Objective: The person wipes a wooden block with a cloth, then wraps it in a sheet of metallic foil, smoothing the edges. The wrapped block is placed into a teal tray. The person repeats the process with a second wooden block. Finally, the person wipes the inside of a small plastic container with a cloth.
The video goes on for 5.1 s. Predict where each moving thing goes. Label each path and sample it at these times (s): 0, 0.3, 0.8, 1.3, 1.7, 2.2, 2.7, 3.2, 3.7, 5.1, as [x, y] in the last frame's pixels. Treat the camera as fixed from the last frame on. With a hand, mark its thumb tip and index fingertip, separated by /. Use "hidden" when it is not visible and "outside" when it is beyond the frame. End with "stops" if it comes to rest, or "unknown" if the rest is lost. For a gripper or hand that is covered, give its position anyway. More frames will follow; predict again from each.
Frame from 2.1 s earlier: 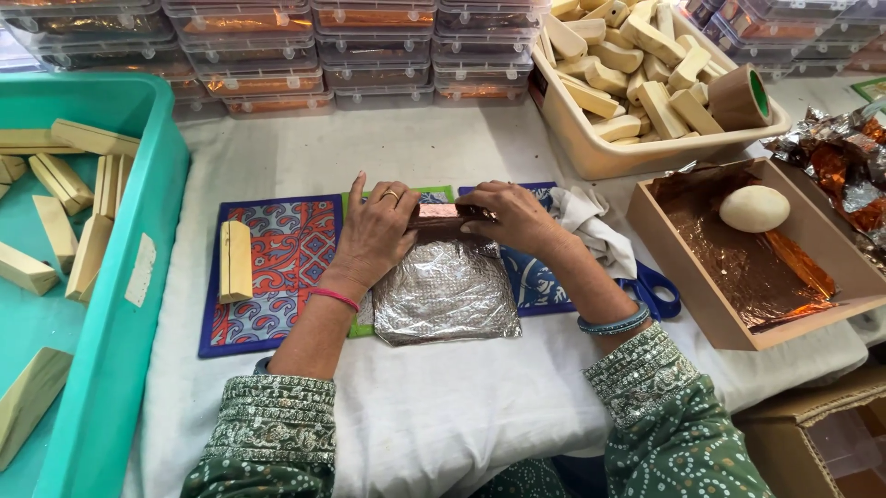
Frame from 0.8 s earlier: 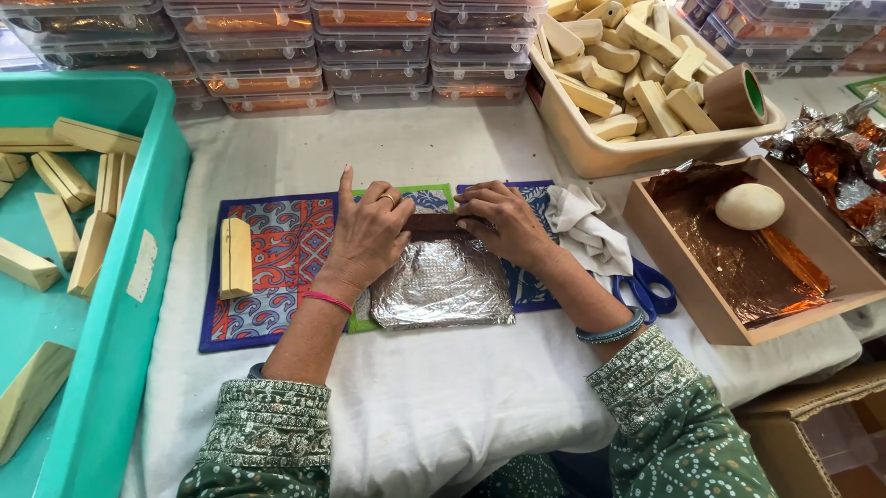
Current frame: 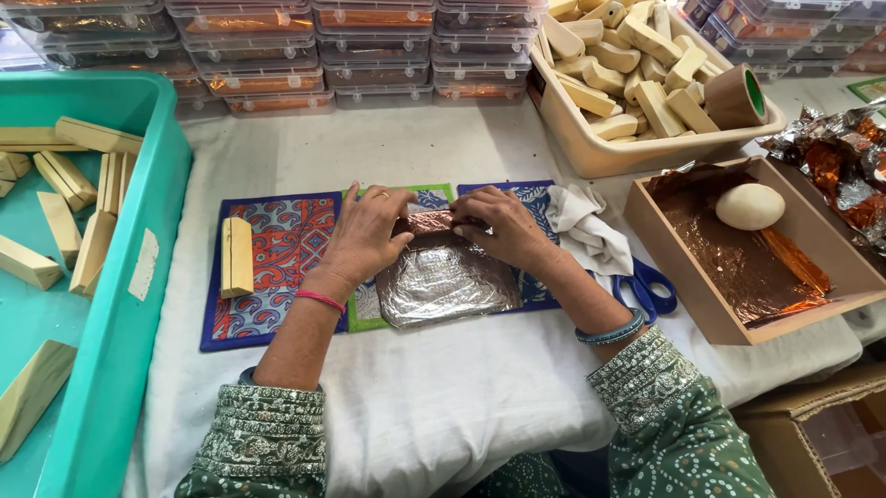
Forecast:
copper foil sheet rolled around a block: [443, 263] [442, 260] [435, 257] [434, 252] [437, 252] [440, 255] [437, 250] [431, 243] [431, 236] [426, 236]
left hand: [411, 239]/[413, 205] [415, 237]/[410, 200] [408, 238]/[408, 207] [404, 227]/[403, 207] [413, 233]/[406, 217] [418, 242]/[408, 227] [411, 245]/[405, 210] [408, 241]/[396, 221] [405, 247]/[405, 216] [408, 255]/[401, 234]

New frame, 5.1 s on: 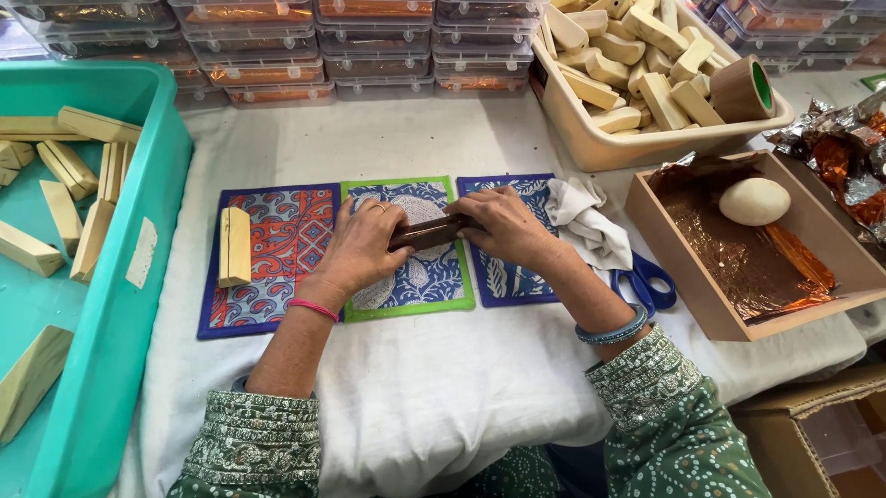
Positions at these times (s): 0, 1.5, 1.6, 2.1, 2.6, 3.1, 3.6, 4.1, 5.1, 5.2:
copper foil sheet rolled around a block: [426, 232] [246, 142] [252, 141] [252, 199] [241, 204] [239, 224] stops
pale grooved wooden block: [235, 245] [235, 245] [243, 260] [363, 273] [456, 234] [478, 213] [436, 210] stops
left hand: [408, 252]/[401, 231] [240, 182]/[226, 182] [246, 184]/[237, 185] [252, 216]/[233, 224] [251, 242]/[224, 244] [295, 205]/[266, 185] [423, 234]/[417, 192] stops
right hand: [461, 234]/[450, 213] [296, 245]/[247, 227] [274, 259]/[239, 250] [374, 293]/[348, 260] [462, 258]/[454, 225] [480, 213]/[480, 197] [464, 229]/[455, 190] [719, 184]/[716, 163] [726, 174]/[728, 171] [736, 167]/[739, 164]

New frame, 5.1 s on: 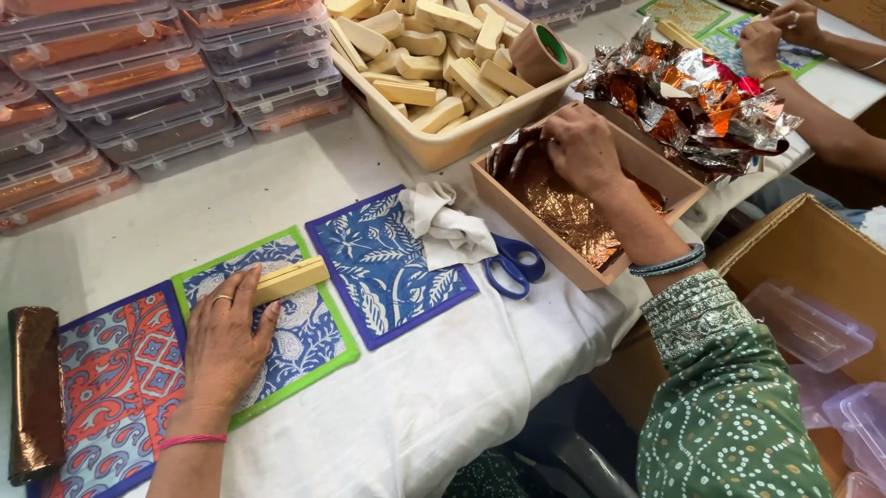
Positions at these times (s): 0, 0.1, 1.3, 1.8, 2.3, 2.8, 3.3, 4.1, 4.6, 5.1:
pale grooved wooden block: [287, 281] [287, 280] [271, 282] [271, 282] [271, 282] [271, 282] [271, 282] [283, 273] [312, 260] [317, 212]
copper and silver foil sheet: [568, 205] [568, 204] [320, 204] [298, 309] [339, 303] [340, 280] [290, 334] [176, 317] [202, 319] [223, 324]
left hand: [278, 306]/[255, 266] [277, 306]/[254, 266] [269, 301]/[244, 270] [210, 275]/[247, 254] [314, 305]/[319, 292] [246, 279]/[233, 263] [354, 324]/[258, 243] [132, 278]/[149, 254] [133, 285]/[150, 257] [143, 392]/[154, 358]
right hand: [550, 142]/[550, 139] [555, 133]/[556, 130] [369, 141]/[369, 142] [332, 219]/[330, 216] [358, 232]/[349, 222] [397, 211]/[395, 210] [309, 226]/[295, 195] [297, 280]/[287, 255] [306, 231]/[294, 241] [330, 225]/[328, 195]

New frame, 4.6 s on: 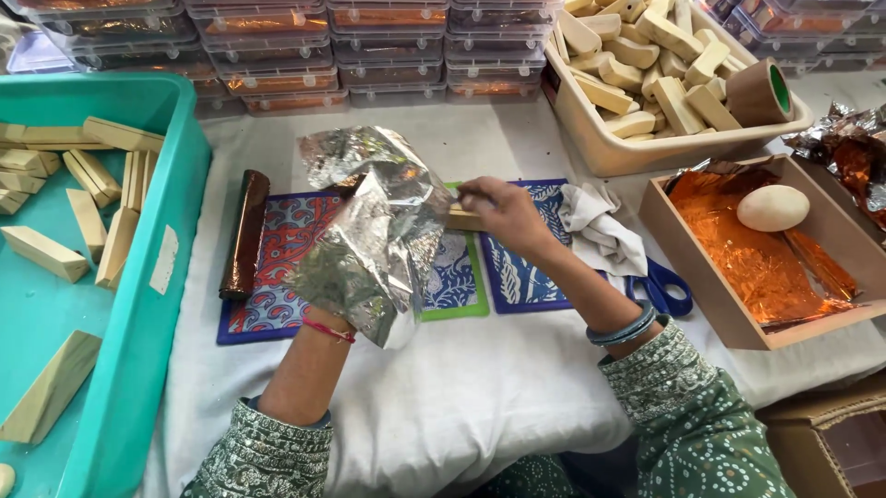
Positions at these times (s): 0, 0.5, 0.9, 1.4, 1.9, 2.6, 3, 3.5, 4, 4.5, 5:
pale grooved wooden block: [468, 217] [484, 177] [487, 207] [487, 196] [482, 203] [437, 194] [421, 196] [419, 203] [424, 202] [428, 216] [429, 217]
copper and silver foil sheet: [374, 232] [375, 244] [379, 241] [415, 265] [434, 270] [437, 270] [436, 269] [433, 271] stops
left hand: [336, 185]/[351, 167] [303, 274]/[315, 251] [340, 191]/[349, 170] [338, 192]/[343, 170] [428, 230]/[424, 197] [465, 268]/[456, 227] [466, 270]/[455, 226] [451, 268]/[441, 233] [405, 216]/[400, 183] [407, 224]/[410, 202] [407, 230]/[407, 199]
right hand: [473, 190]/[456, 195] [489, 192]/[497, 165] [462, 222]/[468, 208] [468, 225]/[472, 205] [475, 237]/[478, 210] [429, 205]/[424, 177] [419, 205]/[411, 179] [417, 205]/[412, 185] [453, 178]/[447, 162] [441, 192]/[445, 178] [444, 190]/[448, 182]

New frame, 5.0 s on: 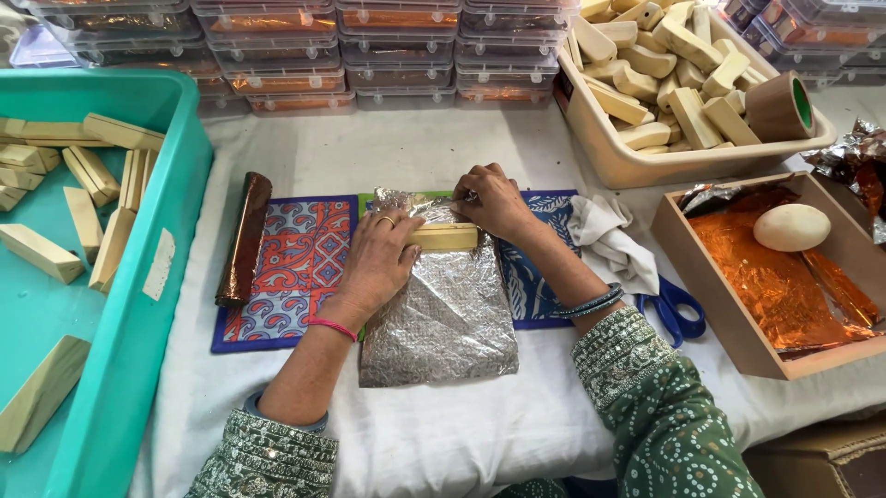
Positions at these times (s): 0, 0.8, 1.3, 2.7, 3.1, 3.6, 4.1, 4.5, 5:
left hand: [418, 249]/[419, 218] [417, 248]/[421, 210] [423, 239]/[399, 166] [420, 246]/[424, 203] [417, 244]/[417, 204] [417, 241]/[416, 219] [427, 241]/[424, 220] [425, 263]/[433, 217] [407, 251]/[416, 249]
right hand: [455, 209]/[460, 200] [455, 196]/[459, 191] [463, 206]/[462, 197] [501, 243]/[502, 237] [490, 227]/[481, 199] [513, 232]/[502, 201] [479, 223]/[475, 214] [488, 246]/[480, 238] [493, 253]/[482, 243]

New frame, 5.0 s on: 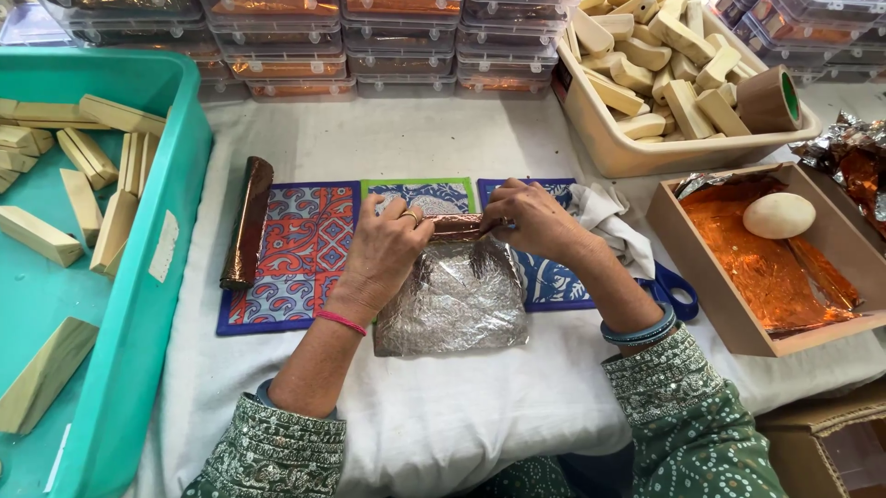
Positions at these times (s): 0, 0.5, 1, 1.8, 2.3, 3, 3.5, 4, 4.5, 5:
copper and silver foil sheet: [451, 284] [451, 285] [450, 284] [450, 279] [449, 274] [451, 269] [450, 267] [448, 267] [449, 268] [441, 264]
left hand: [411, 235]/[420, 233] [410, 250]/[419, 250] [409, 246]/[389, 243] [420, 236]/[417, 208] [420, 234]/[417, 205] [412, 235]/[420, 203] [409, 221]/[419, 207] [405, 233]/[410, 199] [416, 234]/[414, 203] [406, 234]/[412, 209]
right hand: [496, 238]/[486, 228] [475, 221]/[493, 221] [473, 239]/[474, 210] [497, 237]/[494, 208] [479, 230]/[478, 204] [480, 226]/[480, 201] [521, 179]/[515, 164] [466, 227]/[459, 201] [467, 232]/[462, 207] [461, 230]/[456, 211]

